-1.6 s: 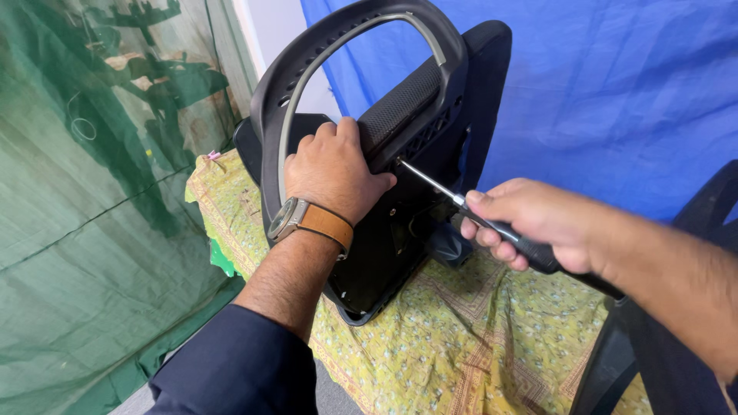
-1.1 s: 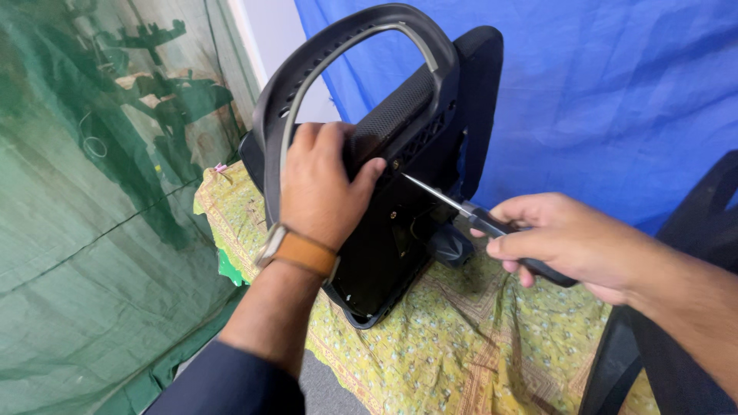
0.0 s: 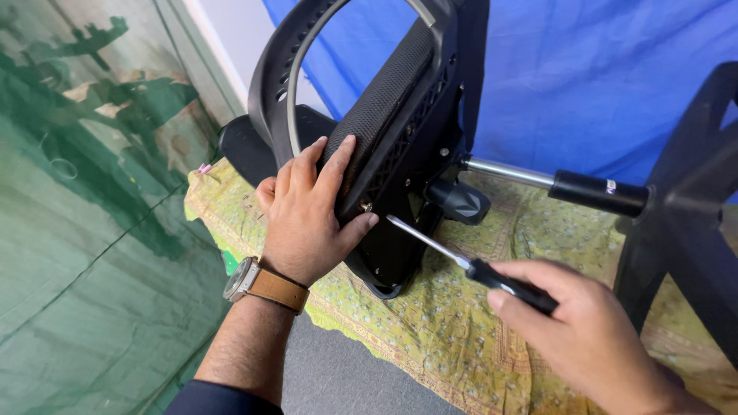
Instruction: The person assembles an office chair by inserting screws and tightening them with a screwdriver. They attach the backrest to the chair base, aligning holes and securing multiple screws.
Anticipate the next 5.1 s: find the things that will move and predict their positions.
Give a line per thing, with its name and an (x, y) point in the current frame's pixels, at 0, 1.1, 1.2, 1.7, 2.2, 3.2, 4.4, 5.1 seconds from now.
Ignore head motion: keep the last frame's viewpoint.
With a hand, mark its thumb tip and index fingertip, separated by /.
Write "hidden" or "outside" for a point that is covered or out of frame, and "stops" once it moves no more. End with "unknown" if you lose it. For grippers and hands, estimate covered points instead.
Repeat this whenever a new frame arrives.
left hand: (370, 227)/(349, 141) (405, 250)/(393, 248) (406, 249)/(407, 255) (389, 219)/(403, 222) (385, 217)/(404, 213) (373, 214)/(385, 211) (368, 208)/(380, 206) (371, 209)/(383, 204)
right hand: (500, 305)/(496, 277) (506, 270)/(505, 278) (502, 276)/(503, 284) (495, 287)/(494, 287) (544, 275)/(528, 281) (540, 313)/(545, 287) (528, 313)/(534, 300) (526, 294)/(496, 326)

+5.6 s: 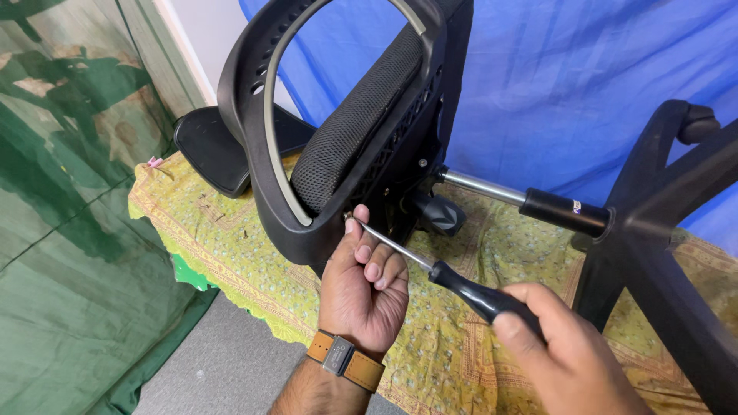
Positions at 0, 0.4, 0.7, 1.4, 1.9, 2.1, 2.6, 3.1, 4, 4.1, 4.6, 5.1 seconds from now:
black-handled screwdriver: (445, 277) (450, 270) (449, 275) (445, 275) (443, 269) (445, 272) (448, 270) (449, 268) (443, 264) (443, 265) (440, 266) (434, 265)
left hand: (347, 219)/(362, 213) (350, 217)/(362, 214) (346, 218)/(362, 214) (342, 217)/(358, 212) (342, 218)/(356, 212) (343, 217)/(357, 211) (342, 216)/(358, 210) (346, 217)/(357, 211) (341, 219)/(354, 211) (342, 218)/(354, 210) (342, 215)/(354, 209) (307, 244)/(287, 232)
right hand: (502, 321)/(496, 308) (506, 329)/(518, 290) (504, 306)/(499, 312) (500, 331)/(499, 291) (514, 284)/(500, 310) (505, 338)/(514, 293) (504, 329)/(516, 288) (506, 325)/(522, 289) (528, 300)/(506, 287) (513, 323)/(516, 287) (487, 325)/(499, 280) (464, 312)/(467, 265)

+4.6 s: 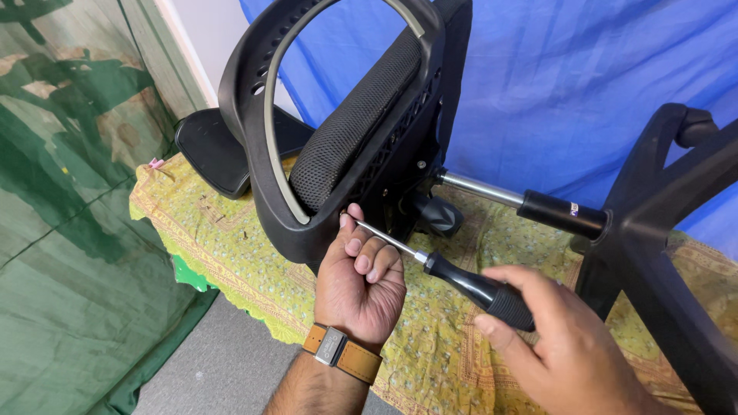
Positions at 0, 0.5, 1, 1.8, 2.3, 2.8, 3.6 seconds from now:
black-handled screwdriver: (438, 266) (432, 265) (439, 280) (437, 291) (433, 290) (439, 278) (437, 274)
left hand: (341, 216)/(352, 210) (306, 245)/(287, 233) (295, 221)/(299, 217) (346, 281)/(349, 299) (364, 235)/(381, 239) (357, 231)/(378, 227) (282, 219)/(294, 219)
right hand: (485, 325)/(497, 281) (462, 312)/(465, 266) (467, 298)/(464, 317) (463, 299)/(459, 307) (455, 354)/(463, 300) (484, 315)/(481, 306) (467, 322)/(465, 272)

